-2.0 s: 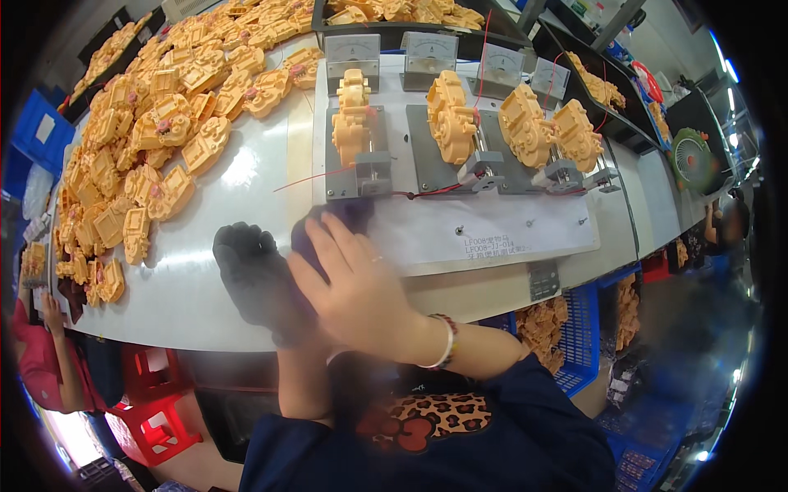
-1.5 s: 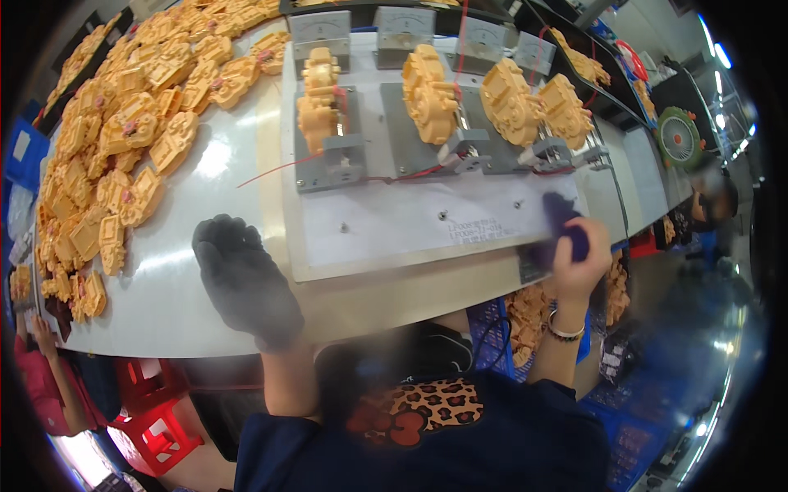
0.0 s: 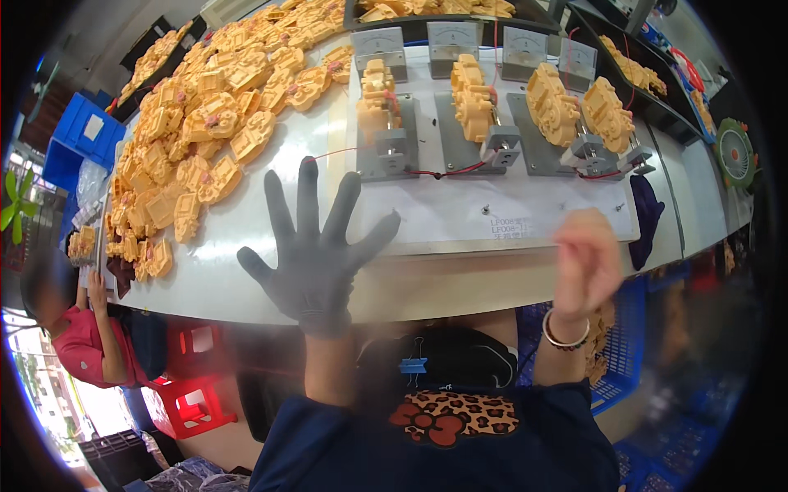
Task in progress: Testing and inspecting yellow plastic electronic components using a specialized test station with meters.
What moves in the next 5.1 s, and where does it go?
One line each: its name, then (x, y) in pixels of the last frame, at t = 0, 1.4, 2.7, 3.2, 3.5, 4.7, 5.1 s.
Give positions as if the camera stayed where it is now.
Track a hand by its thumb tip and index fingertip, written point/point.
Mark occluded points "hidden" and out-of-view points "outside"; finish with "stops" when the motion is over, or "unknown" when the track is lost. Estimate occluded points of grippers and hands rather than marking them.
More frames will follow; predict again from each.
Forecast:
left hand: (233, 250)/(271, 173) (252, 286)/(266, 187) (317, 240)/(330, 280) (396, 214)/(396, 213) (390, 222)/(391, 218) (383, 224)/(380, 219) (379, 219)/(373, 225)
right hand: (562, 244)/(563, 232) (388, 333)/(392, 322) (459, 293)/(468, 296) (496, 214)/(505, 212) (488, 220)/(489, 211) (615, 210)/(618, 210) (527, 230)/(537, 224)

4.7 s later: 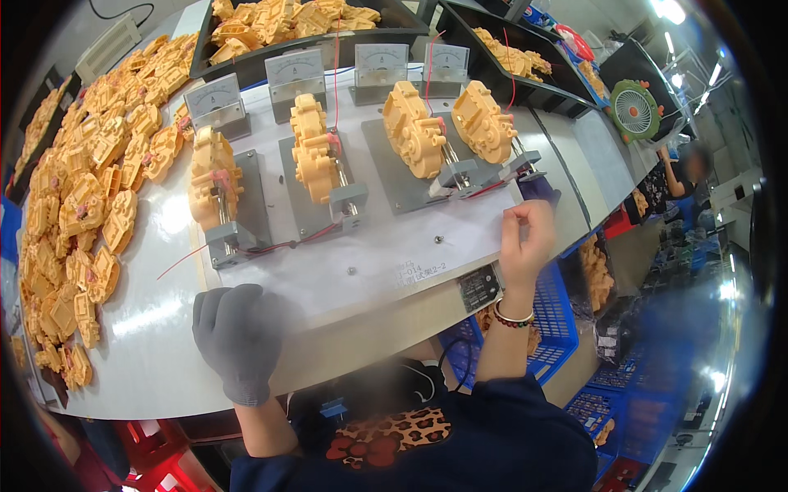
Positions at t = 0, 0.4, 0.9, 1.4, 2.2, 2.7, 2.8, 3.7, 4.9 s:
left hand: (256, 299)/(251, 297) (252, 294)/(247, 303) (238, 292)/(237, 294) (231, 298)/(229, 288) (230, 290)/(229, 278) (233, 288)/(227, 273) (233, 287)/(228, 273) (199, 282)/(192, 263) (285, 312)/(274, 302)
right hand: (506, 215)/(509, 213) (403, 280)/(413, 273) (338, 278)/(346, 268) (337, 273)/(348, 267) (338, 276)/(350, 269) (339, 275)/(349, 268) (340, 275)/(349, 268) (256, 310)/(233, 242) (360, 272)/(360, 262)

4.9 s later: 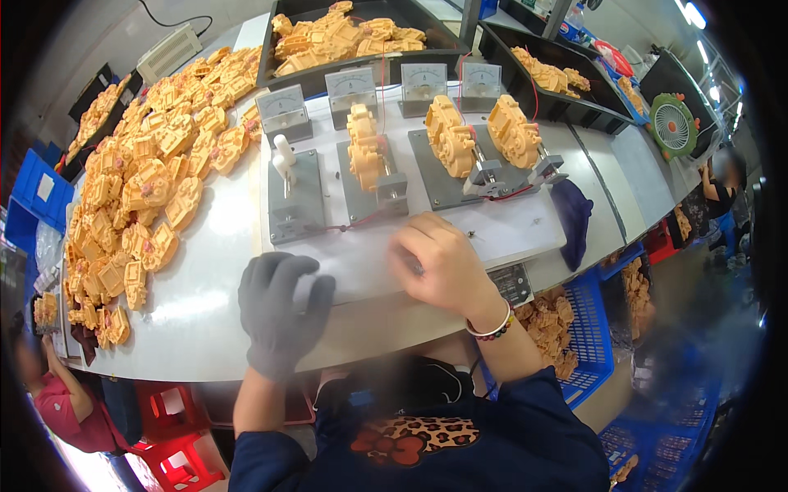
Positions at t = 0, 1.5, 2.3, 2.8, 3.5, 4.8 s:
yellow plastic gearbox: (364, 146) (364, 146) (364, 146) (364, 146) (357, 4) hidden
gray metal sliding clamp: (393, 199) (393, 199) (393, 199) (395, 197) (389, 217) (392, 200)
left hand: (327, 285)/(319, 274) (320, 280)/(312, 266) (318, 275)/(311, 264) (345, 213)/(336, 181) outside (312, 268)/(308, 266)
right hand: (398, 259)/(399, 250) (399, 255)/(399, 249) (397, 255)/(396, 249) (387, 259)/(392, 197) (395, 279)/(386, 211) (478, 235)/(482, 232)

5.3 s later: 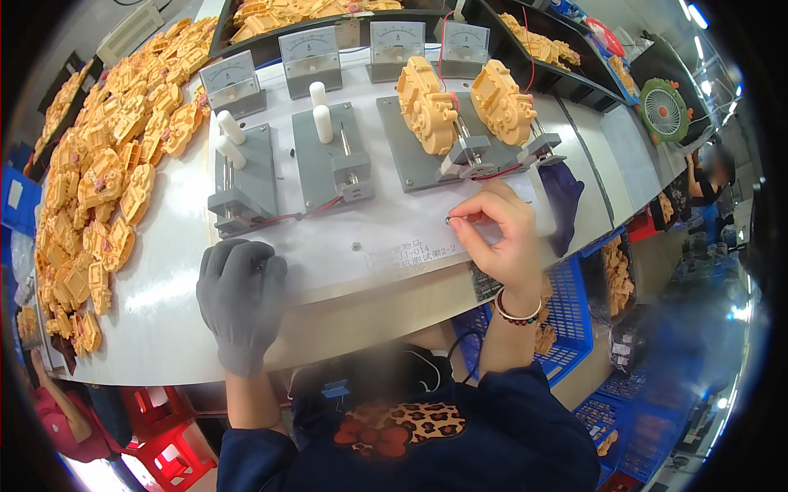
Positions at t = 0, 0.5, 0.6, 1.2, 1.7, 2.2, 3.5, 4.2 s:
yellow plastic gearbox: (427, 105) (427, 105) (427, 105) (427, 105) (427, 105) outside hidden hidden
gray metal sliding clamp: (475, 160) (475, 160) (475, 160) (475, 160) (476, 165) (484, 189) (473, 162) (473, 162)
left hand: (269, 263)/(265, 260) (271, 262)/(265, 258) (271, 263)/(265, 258) (269, 261)/(263, 256) (347, 226)/(348, 188) outside (265, 280)/(263, 274) (270, 289)/(266, 281)
right hand: (457, 221)/(462, 217) (455, 216)/(462, 212) (456, 217)/(461, 212) (457, 219)/(462, 217) (454, 212)/(473, 161) (458, 234)/(473, 175) (527, 206)/(529, 202) (528, 204)/(533, 197)

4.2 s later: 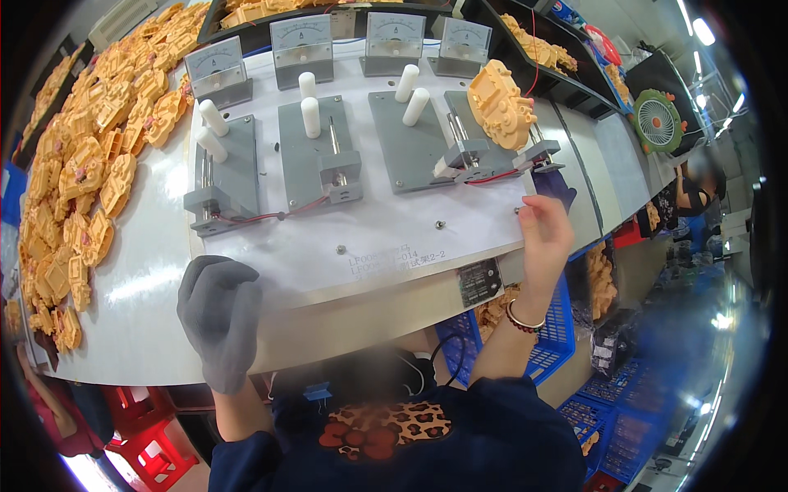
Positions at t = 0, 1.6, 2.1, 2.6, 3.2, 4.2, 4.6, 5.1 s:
yellow plastic gearbox: (501, 105) (501, 105) (493, 114) outside hidden hidden hidden hidden
yellow plastic gearbox: (164, 117) (164, 117) (164, 117) (164, 121) (164, 125) (173, 95) (222, 142) (207, 136)
gray metal sliding clamp: (204, 216) (204, 216) (204, 216) (204, 216) (204, 216) (206, 200) (207, 194) (218, 216)
gray metal sliding clamp: (343, 184) (343, 184) (343, 184) (343, 184) (343, 184) (343, 184) (343, 184) (331, 157)
gray metal sliding clamp: (544, 157) (541, 156) (546, 182) (548, 174) (544, 158) stops
left hand: (251, 289)/(248, 280) (428, 258)/(449, 226) (504, 113)/(493, 91) outside (183, 149)/(166, 122) (162, 110)/(181, 82) (202, 171)/(211, 128) (144, 186)/(112, 170)
right hand: (519, 209)/(524, 202) (515, 176)/(537, 144) (519, 199)/(538, 171) (520, 205)/(541, 163) (543, 190)/(570, 158) (251, 294)/(217, 228) (224, 290)/(206, 243) (308, 219)/(327, 151)

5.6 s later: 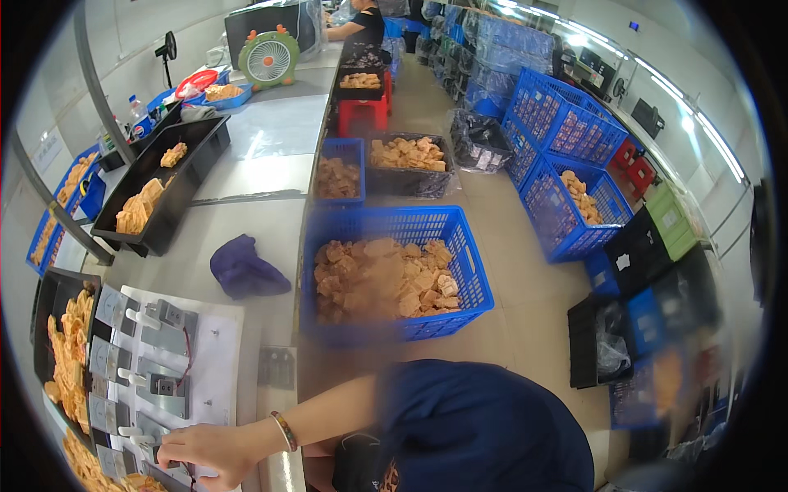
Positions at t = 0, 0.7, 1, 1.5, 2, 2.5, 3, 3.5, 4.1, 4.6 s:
yellow plastic gearbox: hidden hidden outside (109, 461) (145, 439) (139, 442) stops
yellow plastic gearbox: hidden hidden hidden hidden hidden outside outside outside outside (116, 389)
right hand: (208, 479)/(173, 463) outside/(187, 481) (222, 465)/(181, 451) (222, 467)/(181, 453) (219, 471)/(174, 454) (211, 456)/(167, 432) (206, 403)/(172, 373) (190, 358)/(166, 330) (210, 379)/(181, 359) (211, 395)/(180, 379)

